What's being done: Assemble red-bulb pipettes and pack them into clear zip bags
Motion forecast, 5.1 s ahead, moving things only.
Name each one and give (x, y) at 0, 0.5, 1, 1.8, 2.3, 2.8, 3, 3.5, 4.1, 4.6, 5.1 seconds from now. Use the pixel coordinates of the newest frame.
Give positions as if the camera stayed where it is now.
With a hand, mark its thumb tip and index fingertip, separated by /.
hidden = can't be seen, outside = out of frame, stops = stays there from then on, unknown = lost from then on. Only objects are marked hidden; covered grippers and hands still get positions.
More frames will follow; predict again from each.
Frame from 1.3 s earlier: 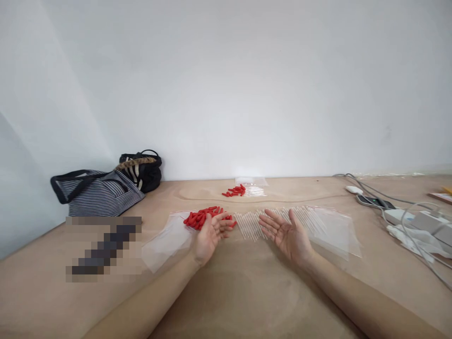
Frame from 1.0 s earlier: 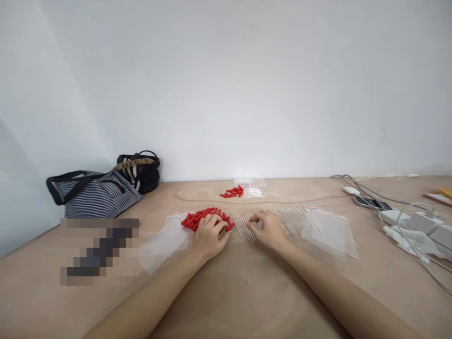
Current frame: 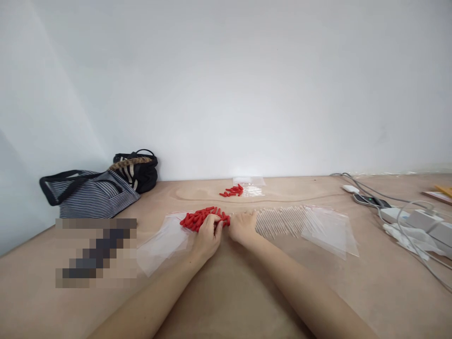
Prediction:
red rubber bulb: (220, 223) (229, 228) (230, 231) (230, 234) (230, 236) (229, 241) (230, 242) (230, 235) (230, 238) stops
clear glass pipette tube: (246, 229) (258, 230) (247, 231) (245, 236) (244, 238) (244, 243) (244, 244) (244, 235) (244, 242) (244, 246) (246, 242)
left hand: (221, 222)/(222, 224) (229, 230)/(234, 229) (238, 234)/(238, 231) (239, 237)/(240, 234) (240, 238)/(242, 234) (242, 246)/(242, 243) (242, 246)/(242, 245) (242, 240)/(239, 236) (243, 242)/(240, 239) (244, 247)/(243, 246) (241, 245)/(240, 243)
right hand: (233, 225)/(233, 226) (262, 223)/(259, 226) (259, 235)/(254, 240) (256, 240)/(248, 240) (251, 245)/(248, 246) (254, 246)/(246, 247) (254, 247)/(245, 247) (255, 241)/(248, 241) (254, 248)/(245, 248) (254, 248)/(244, 246) (254, 242)/(251, 246)

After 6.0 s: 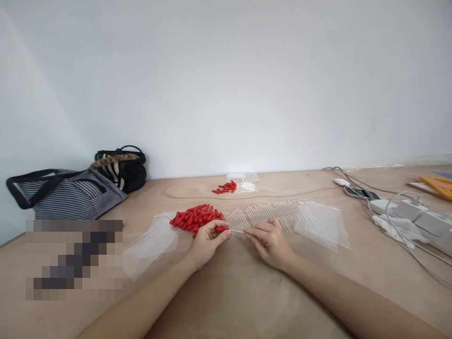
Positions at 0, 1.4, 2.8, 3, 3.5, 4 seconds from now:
red rubber bulb: (220, 229) (224, 211) (225, 207) stops
clear glass pipette tube: (237, 232) (225, 227) (222, 220) stops
red rubber bulb: hidden hidden (213, 215) (227, 236) (226, 236) (227, 243)
clear glass pipette tube: hidden hidden hidden hidden (247, 232) (252, 243)
left hand: (233, 233)/(230, 227) (220, 215)/(220, 214) (218, 213)/(216, 208) (225, 237)/(228, 231) (224, 238)/(231, 239) (226, 244)/(233, 244)
right hand: (250, 236)/(242, 233) (251, 235)/(251, 235) (259, 229)/(263, 236) (254, 227)/(258, 231) (252, 220)/(253, 226) (266, 241)/(268, 245)

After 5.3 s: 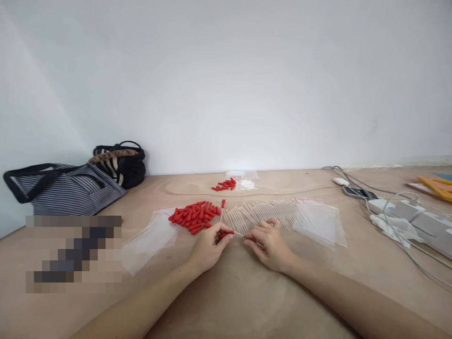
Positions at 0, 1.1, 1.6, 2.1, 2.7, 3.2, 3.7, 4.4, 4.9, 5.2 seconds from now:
red rubber bulb: (226, 234) (228, 240) (227, 237) (226, 205) stops
clear glass pipette tube: (240, 235) (241, 240) (242, 238) (231, 216) (226, 220) stops
red rubber bulb: hidden hidden hidden hidden (206, 231) (222, 237) (223, 236) (225, 238) (224, 235) (222, 234)
clear glass pipette tube: hidden hidden hidden hidden hidden (244, 218) (250, 220) (244, 239) (243, 235) (241, 236)
left hand: (231, 236)/(232, 234) (238, 244)/(235, 243) (234, 238)/(235, 237) (211, 219)/(215, 215) (213, 231)/(215, 233) (225, 239)/(228, 238) (226, 238)/(230, 236) (229, 242)/(230, 237) (229, 240)/(230, 236) (228, 238)/(230, 232)
right hand: (248, 241)/(247, 243) (251, 241)/(244, 244) (252, 240)/(249, 241) (232, 218)/(230, 215) (241, 216)/(241, 218) (247, 219)/(251, 224) (250, 217)/(251, 220) (257, 240)/(251, 241) (258, 238)/(255, 242) (255, 242)/(252, 246)

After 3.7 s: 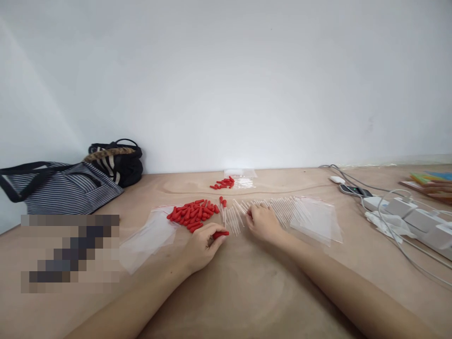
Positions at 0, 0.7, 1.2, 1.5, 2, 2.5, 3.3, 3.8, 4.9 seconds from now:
red rubber bulb: (221, 234) (223, 235) (222, 233) (220, 232) (223, 237) (224, 240) (225, 242) (225, 242) (214, 206)
clear glass pipette tube: (248, 218) (242, 236) (241, 232) (239, 234) (238, 238) (237, 240) (240, 240) (241, 241) (217, 227)
left hand: (224, 236)/(228, 234) (227, 239)/(228, 234) (227, 237)/(228, 234) (226, 236)/(228, 230) (230, 240)/(234, 236) (230, 242)/(234, 238) (232, 245)/(237, 240) (233, 245)/(235, 242) (219, 210)/(212, 197)
right hand: (248, 215)/(249, 218) (255, 237)/(248, 238) (255, 235)/(253, 239) (253, 239)/(250, 243) (246, 244)/(238, 241) (247, 247)/(239, 248) (247, 243)/(239, 243) (250, 241)/(244, 243) (250, 238)/(243, 233)

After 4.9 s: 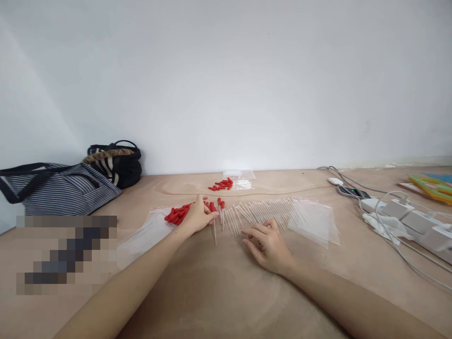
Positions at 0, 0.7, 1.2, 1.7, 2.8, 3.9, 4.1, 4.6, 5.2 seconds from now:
red rubber bulb: hidden hidden hidden (197, 210) (221, 242) (221, 238) (221, 239) (223, 244) (222, 239)
clear glass pipette tube: hidden hidden hidden (239, 219) (243, 236) (235, 238) (236, 240) (236, 244) (237, 241)
left hand: (217, 212)/(210, 199) (205, 217)/(209, 213) (206, 216)/(208, 212) (205, 207)/(204, 206) (223, 244)/(226, 245) (228, 241)/(230, 236) (230, 241)/(232, 236) (233, 247)/(234, 242) (231, 242)/(233, 239)
right hand: (247, 239)/(241, 235) (243, 226)/(244, 227) (242, 220)/(244, 224) (244, 218)/(245, 224) (250, 235)/(254, 237) (245, 243)/(241, 246) (246, 245)/(242, 247) (248, 245)/(242, 247) (247, 243)/(243, 242)

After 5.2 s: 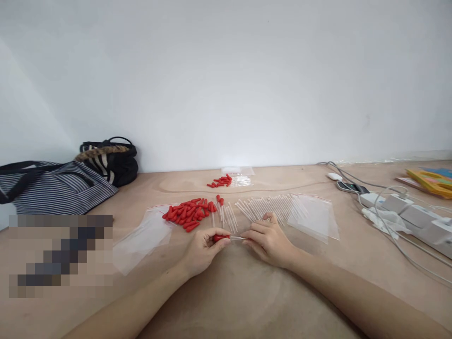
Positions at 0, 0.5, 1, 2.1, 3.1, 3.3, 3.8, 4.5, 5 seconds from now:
clear glass pipette tube: (222, 218) (222, 218) (222, 218) (222, 218) (222, 218) (222, 218) (219, 215) (227, 215) (232, 214)
red rubber bulb: (221, 237) (221, 242) (206, 226) (240, 216) (213, 227) (213, 227) (212, 224) (209, 223) (212, 227)
clear glass pipette tube: (237, 238) (236, 241) (226, 215) (225, 227) (217, 214) (217, 214) hidden hidden hidden
clear glass pipette tube: hidden hidden hidden hidden hidden hidden hidden (223, 216) (235, 230)
left hand: (230, 240)/(233, 237) (230, 245)/(232, 242) (215, 228)/(214, 223) (220, 235)/(227, 232) (205, 218)/(209, 216) (202, 217)/(205, 215) (212, 225)/(215, 220) (213, 224)/(215, 222) (211, 231)/(214, 228)
right hand: (246, 240)/(242, 239) (247, 240)/(244, 245) (232, 214)/(231, 211) (241, 223)/(238, 216) (240, 212)/(238, 213) (230, 205)/(229, 208) (224, 214)/(222, 216) (226, 217)/(228, 218) (249, 239)/(252, 244)

